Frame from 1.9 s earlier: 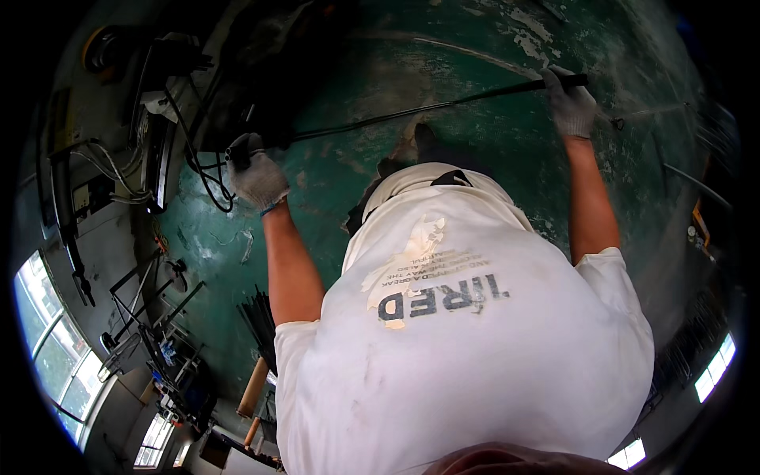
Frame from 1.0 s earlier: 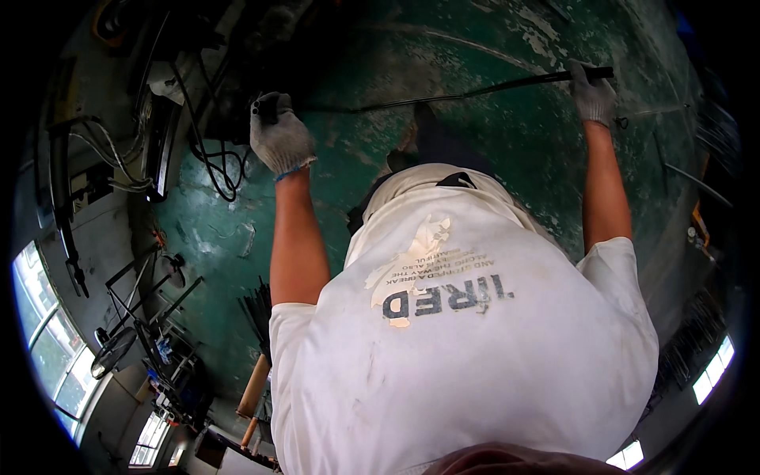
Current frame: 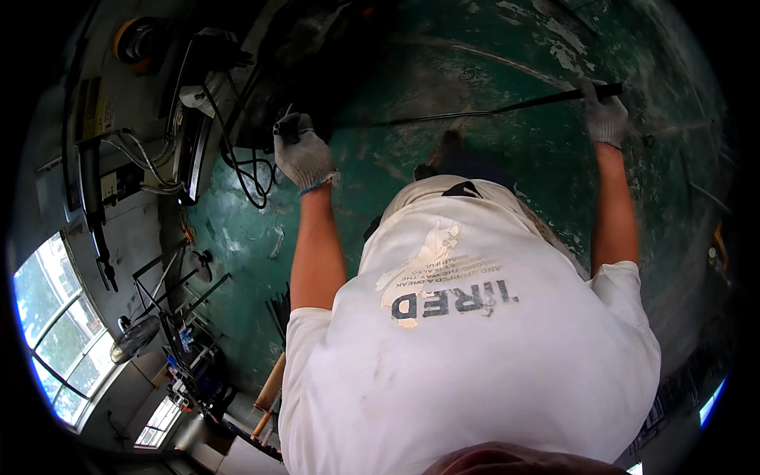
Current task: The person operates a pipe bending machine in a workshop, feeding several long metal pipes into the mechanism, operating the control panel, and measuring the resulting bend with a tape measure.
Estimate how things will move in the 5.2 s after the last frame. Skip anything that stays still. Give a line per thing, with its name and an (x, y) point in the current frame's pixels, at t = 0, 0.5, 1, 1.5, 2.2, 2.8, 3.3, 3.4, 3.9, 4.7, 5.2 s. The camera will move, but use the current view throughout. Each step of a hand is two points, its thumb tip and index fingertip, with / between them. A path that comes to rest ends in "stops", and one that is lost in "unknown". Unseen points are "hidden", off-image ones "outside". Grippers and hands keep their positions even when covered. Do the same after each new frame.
bundle of bent black metal pipes: (437, 116) (450, 90) (444, 87) (430, 94) (463, 89) (482, 105) (670, 67) (681, 51) hidden hidden hidden
left hand: (302, 118)/(301, 112) (301, 111)/(297, 112) (298, 115)/(298, 117) (305, 125)/(301, 124) (298, 127)/(296, 128) (357, 124)/(356, 127) outside/(584, 2) outside unknown
right hand: (584, 80)/(589, 85) (582, 81)/(586, 82) (582, 82)/(588, 85) (578, 82)/(584, 84) (572, 85)/(574, 89) (556, 35)/(556, 37) outside outside unknown

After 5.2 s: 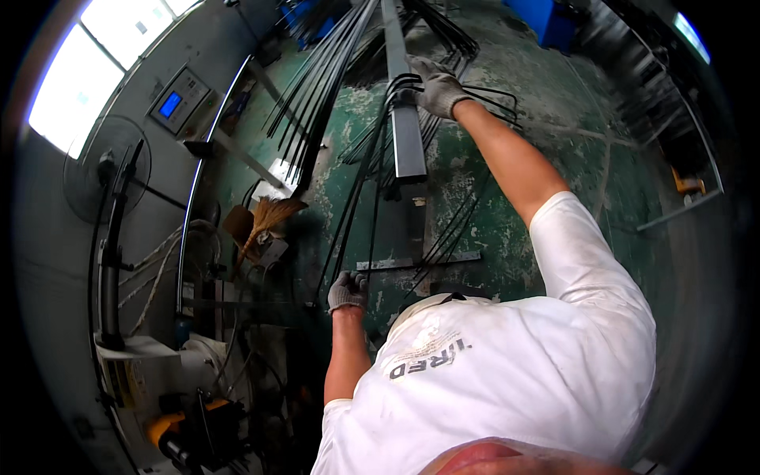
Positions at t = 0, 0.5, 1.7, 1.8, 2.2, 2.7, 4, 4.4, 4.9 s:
bundle of bent black metal pipes: (457, 93) (398, 79) hidden hidden hidden (205, 102) stops
metal hex key: hidden hidden hidden hidden (77, 345) (119, 199) hidden hidden hidden
left hand: (343, 270)/(347, 272) (325, 320)/(327, 319) (183, 392)/(187, 397) (183, 391)/(187, 397) (187, 395)/(190, 399) (174, 395)/(178, 399) (211, 153)/(203, 169) stops
right hand: (401, 93)/(409, 58) (403, 58)/(400, 52) (92, 347)/(89, 357) (93, 348)/(92, 358) (87, 341)/(87, 336) (122, 203)/(120, 204) (203, 166)/(209, 165) (203, 164)/(206, 168) (209, 168)/(210, 170)

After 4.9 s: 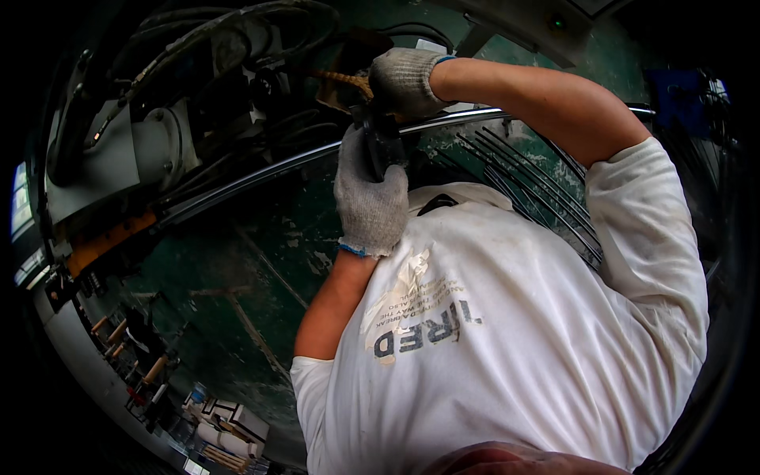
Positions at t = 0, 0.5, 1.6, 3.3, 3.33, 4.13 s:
metal hex key: hidden hidden hidden (374, 95) (374, 96) (371, 117)
left hand: (393, 163)/(373, 127) (389, 163)/(381, 129) (388, 172)/(375, 126) (388, 178)/(370, 128) (388, 178)/(371, 127) (390, 170)/(378, 121)
right hand: (383, 108)/(383, 101) (374, 113)/(378, 103) (381, 118)/(384, 106) (384, 81)/(388, 83) (385, 85)/(391, 88) (387, 109)/(389, 106)

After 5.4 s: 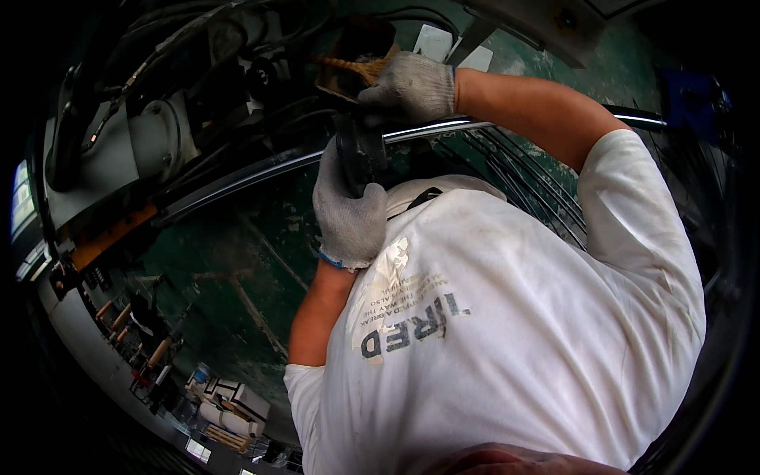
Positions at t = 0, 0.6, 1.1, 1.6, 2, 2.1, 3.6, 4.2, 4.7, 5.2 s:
metal hex key: hidden hidden hidden hidden (367, 110) (366, 112) hidden (368, 111) (371, 103) (374, 96)
left hand: (370, 188)/(351, 135) (369, 188)/(351, 133) (368, 188)/(350, 133) (368, 182)/(355, 132) (370, 184)/(357, 134) (369, 184)/(356, 135) (371, 180)/(356, 133) (370, 184)/(363, 143) (374, 184)/(367, 141) (372, 189)/(353, 146)
right hand: (376, 119)/(375, 108) (373, 119)/(371, 110) (366, 118)/(376, 111) (365, 98)/(364, 93) (376, 109)/(365, 108) (378, 110)/(368, 110) (377, 111)/(357, 109) (379, 110)/(365, 107) (390, 111)/(388, 103) (395, 101)/(385, 98)

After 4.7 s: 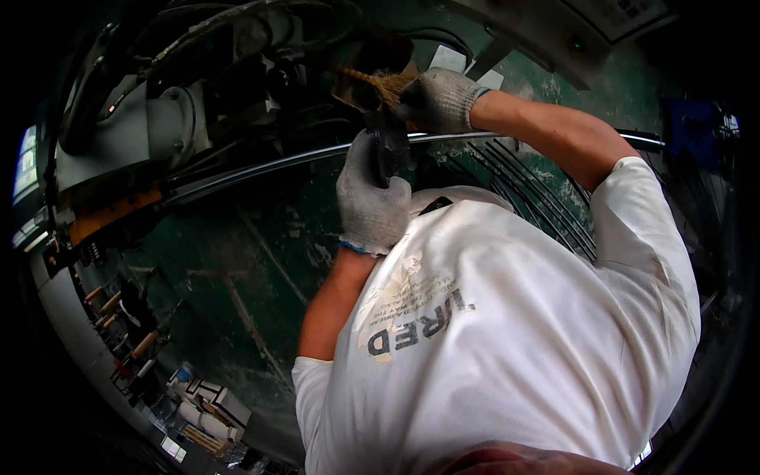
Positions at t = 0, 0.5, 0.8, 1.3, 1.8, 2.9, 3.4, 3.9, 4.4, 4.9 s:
metal hex key: (396, 108) (400, 101) (419, 85) hidden hidden hidden hidden hidden hidden hidden
left hand: (394, 180)/(392, 140) (395, 181)/(379, 142) (224, 139)/(216, 134) (211, 151)/(209, 152) (208, 157)/(204, 156) (196, 159)/(194, 154) (209, 150)/(205, 146) stops
right hand: (413, 117)/(411, 110) (419, 108)/(411, 105) (429, 81)/(421, 81) unknown

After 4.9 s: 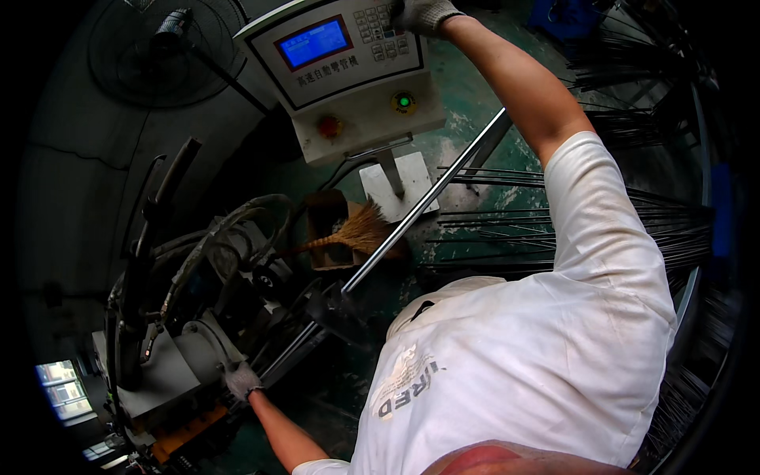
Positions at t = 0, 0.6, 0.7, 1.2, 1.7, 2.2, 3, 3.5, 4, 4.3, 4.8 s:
right hand: (396, 16)/outside (387, 21)/outside (383, 23)/outside (369, 22)/outside (393, 17)/outside (393, 19)/outside (402, 15)/outside (402, 17)/outside (399, 10)/outside (400, 7)/outside (391, 26)/outside

